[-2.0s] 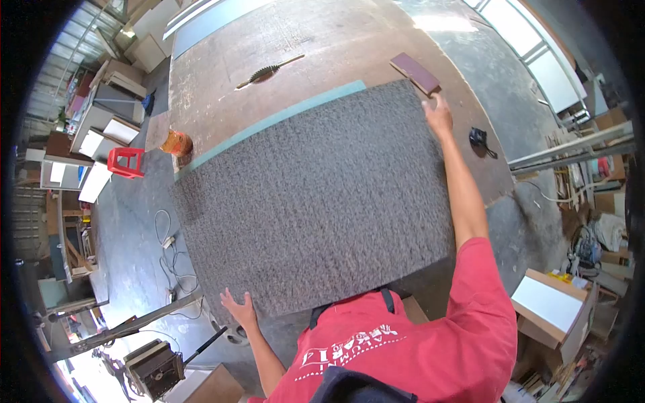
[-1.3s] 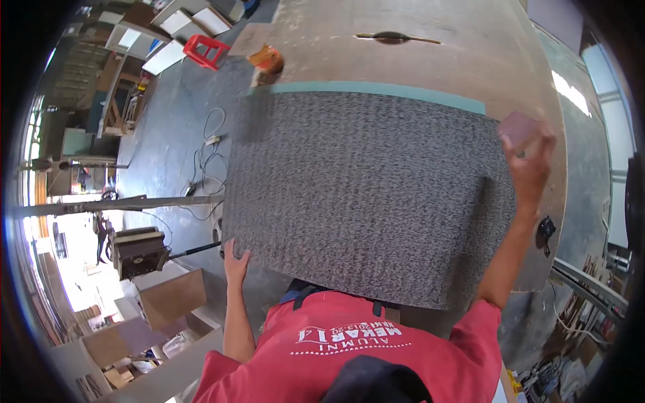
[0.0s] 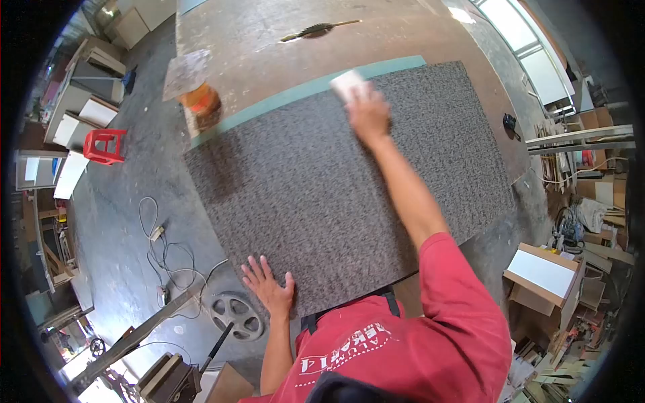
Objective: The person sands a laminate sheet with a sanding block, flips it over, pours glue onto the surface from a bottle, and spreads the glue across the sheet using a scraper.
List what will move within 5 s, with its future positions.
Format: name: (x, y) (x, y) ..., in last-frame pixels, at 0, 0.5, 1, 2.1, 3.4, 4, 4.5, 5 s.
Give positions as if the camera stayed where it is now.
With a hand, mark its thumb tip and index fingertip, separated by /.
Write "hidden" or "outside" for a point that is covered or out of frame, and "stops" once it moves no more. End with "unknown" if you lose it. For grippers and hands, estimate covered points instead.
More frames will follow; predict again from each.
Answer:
grey textured laminate sheet: (353, 181) (332, 180) (287, 213) (307, 251) (368, 207) (384, 176) (385, 166) (371, 175)
wooden sanding block: (352, 91) (388, 87) (191, 192) (270, 317) (407, 250) (455, 95) (359, 220) (490, 121)
left hand: (288, 276)/(262, 256) (285, 275)/(256, 257) (280, 279)/(255, 263) (231, 303)/(237, 291) (320, 255)/(291, 242) (319, 258)/(297, 242) (318, 257)/(291, 241) (318, 257)/(288, 243)
right hand: (350, 106)/(355, 88) (381, 99)/(387, 84) (206, 205)/(195, 192) (283, 329)/(273, 322) (396, 276)/(399, 263) (450, 102)/(456, 92) (363, 237)/(355, 226) (480, 138)/(487, 123)

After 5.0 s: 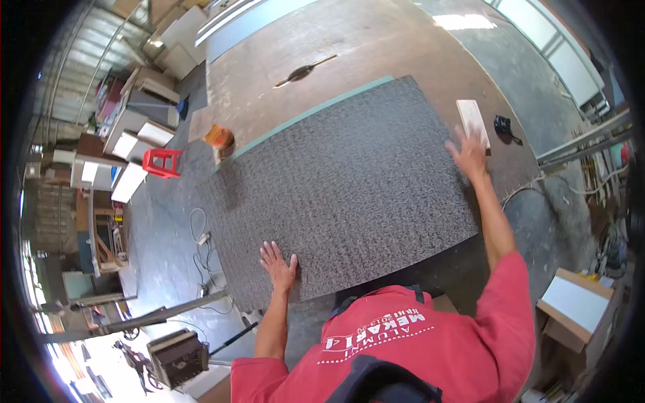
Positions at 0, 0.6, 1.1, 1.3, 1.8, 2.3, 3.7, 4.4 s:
grey textured laminate sheet: (338, 191) (317, 209) (274, 349) (260, 319) (283, 240) (174, 297) (325, 187) (331, 198)
left hand: (294, 257)/(271, 243) (278, 314)/(278, 300) (153, 397)/(143, 393) (128, 374)/(121, 361) (162, 282)/(159, 275) unknown
right hand: (448, 146)/(456, 128) (415, 273)/(399, 263) outside outside/(531, 392) (355, 232)/(368, 191) unknown

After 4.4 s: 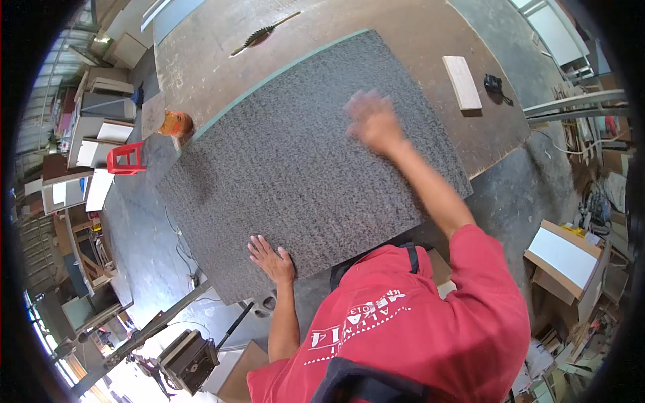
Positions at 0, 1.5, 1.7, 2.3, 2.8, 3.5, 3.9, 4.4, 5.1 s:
grey textured laminate sheet: (307, 166) (312, 161) (312, 161) (312, 161) (312, 161) (312, 161) (300, 152) (308, 153) (307, 173)
left hand: (280, 248)/(258, 236) (215, 187)/(205, 172) (267, 175)/(261, 158) (251, 200)/(239, 182) (209, 233)/(195, 224) (255, 269)/(238, 260) (264, 263)/(248, 255) (262, 259)/(244, 250) (197, 178)/(181, 171)
right hand: (352, 130)/(350, 104) (288, 181)/(280, 165) (289, 180)/(281, 165) (289, 180)/(280, 165) (287, 183)/(279, 168) (270, 273)/(258, 263) (460, 190)/(472, 175) (379, 220)/(389, 202) (253, 142)/(244, 127)

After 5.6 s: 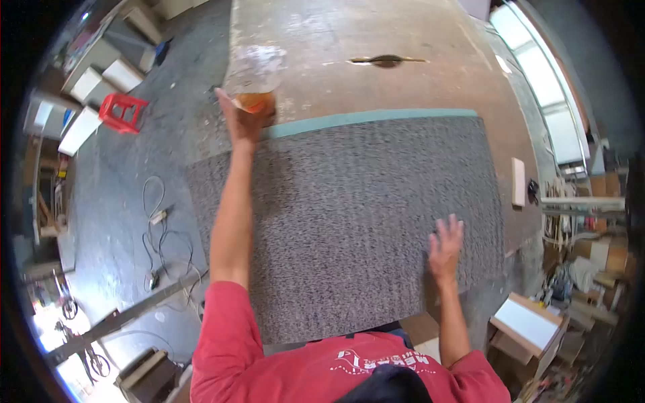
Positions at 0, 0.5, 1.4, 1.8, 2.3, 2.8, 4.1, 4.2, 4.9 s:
orange glue bottle: (255, 104) (264, 159) (290, 351) (364, 327) (424, 240) (497, 130) (450, 139) (463, 147) (333, 58)
flat square glue scraper: (254, 69) (219, 140) (263, 327) (437, 310) (530, 257) (512, 251) (534, 211) (541, 201) (477, 163)
left hand: (248, 98)/(224, 91) (244, 169)/(227, 151) (273, 351)/(247, 341) (373, 335)/(371, 299) (444, 249)/(430, 217) (503, 144)/(492, 115) (454, 147)/(439, 117) (468, 160)/(456, 124) (343, 63)/(321, 45)
right hand: (433, 238)/(441, 222) (448, 251)/(454, 235) (374, 278)/(378, 249) (430, 309)/(437, 294) (539, 261)/(532, 253) (498, 253)/(492, 247) (519, 215)/(521, 204) (522, 203)/(530, 192) (480, 176)/(479, 162)

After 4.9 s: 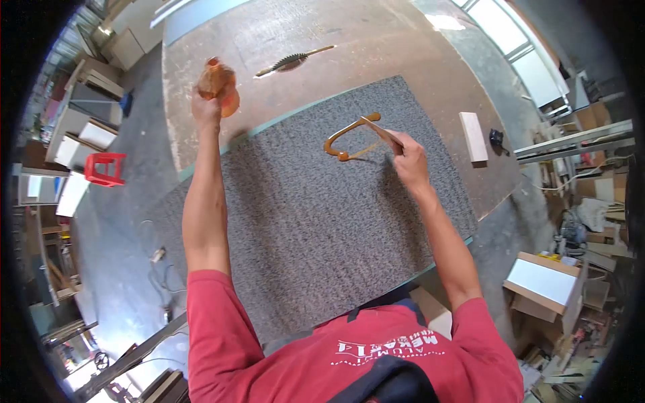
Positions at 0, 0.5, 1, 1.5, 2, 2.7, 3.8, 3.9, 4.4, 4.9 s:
grey textured laminate sheet: (322, 207) (322, 207) (313, 214) (311, 221) (311, 207) (312, 214) (318, 211) stops
orange glue bottle: (219, 88) (222, 109) stops
flat square glue scraper: (381, 132) (365, 118) (368, 122) (379, 147) (394, 178) (424, 280) (365, 147) (357, 145) (426, 190) (446, 245)
left hand: (227, 89)/(208, 81) (243, 167)/(215, 155) (273, 208)/(252, 192) (374, 304)/(373, 278) (368, 303)/(372, 280) (369, 303)/(372, 279) (380, 292)/(371, 272) (368, 279)/(348, 265) (363, 275)/(342, 264) unknown
right hand: (395, 144)/(387, 129) (379, 125)/(367, 116) (383, 128)/(370, 119) (393, 150)/(385, 144) (407, 182)/(394, 178) (434, 286)/(425, 283) (381, 139)/(373, 141) (371, 139)/(364, 142) (441, 190)/(428, 187) (461, 245)/(451, 244)

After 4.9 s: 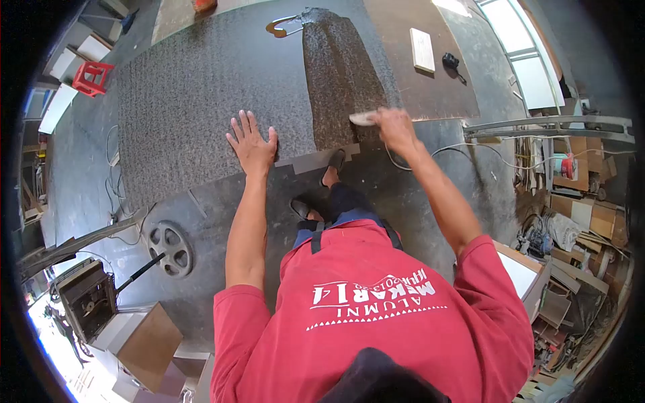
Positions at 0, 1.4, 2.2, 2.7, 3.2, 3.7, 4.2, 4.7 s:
flat square glue scraper: (365, 118) outside (361, 100) (385, 125) (300, 22) (345, 19) (366, 17) (371, 5)
right hand: (383, 121)/(372, 120) (334, 4)/outside (379, 104)/(365, 99) (393, 132)/(385, 120) (319, 20)/(302, 21) (357, 18)/(345, 24) (380, 11)/(367, 18) outside/(371, 5)

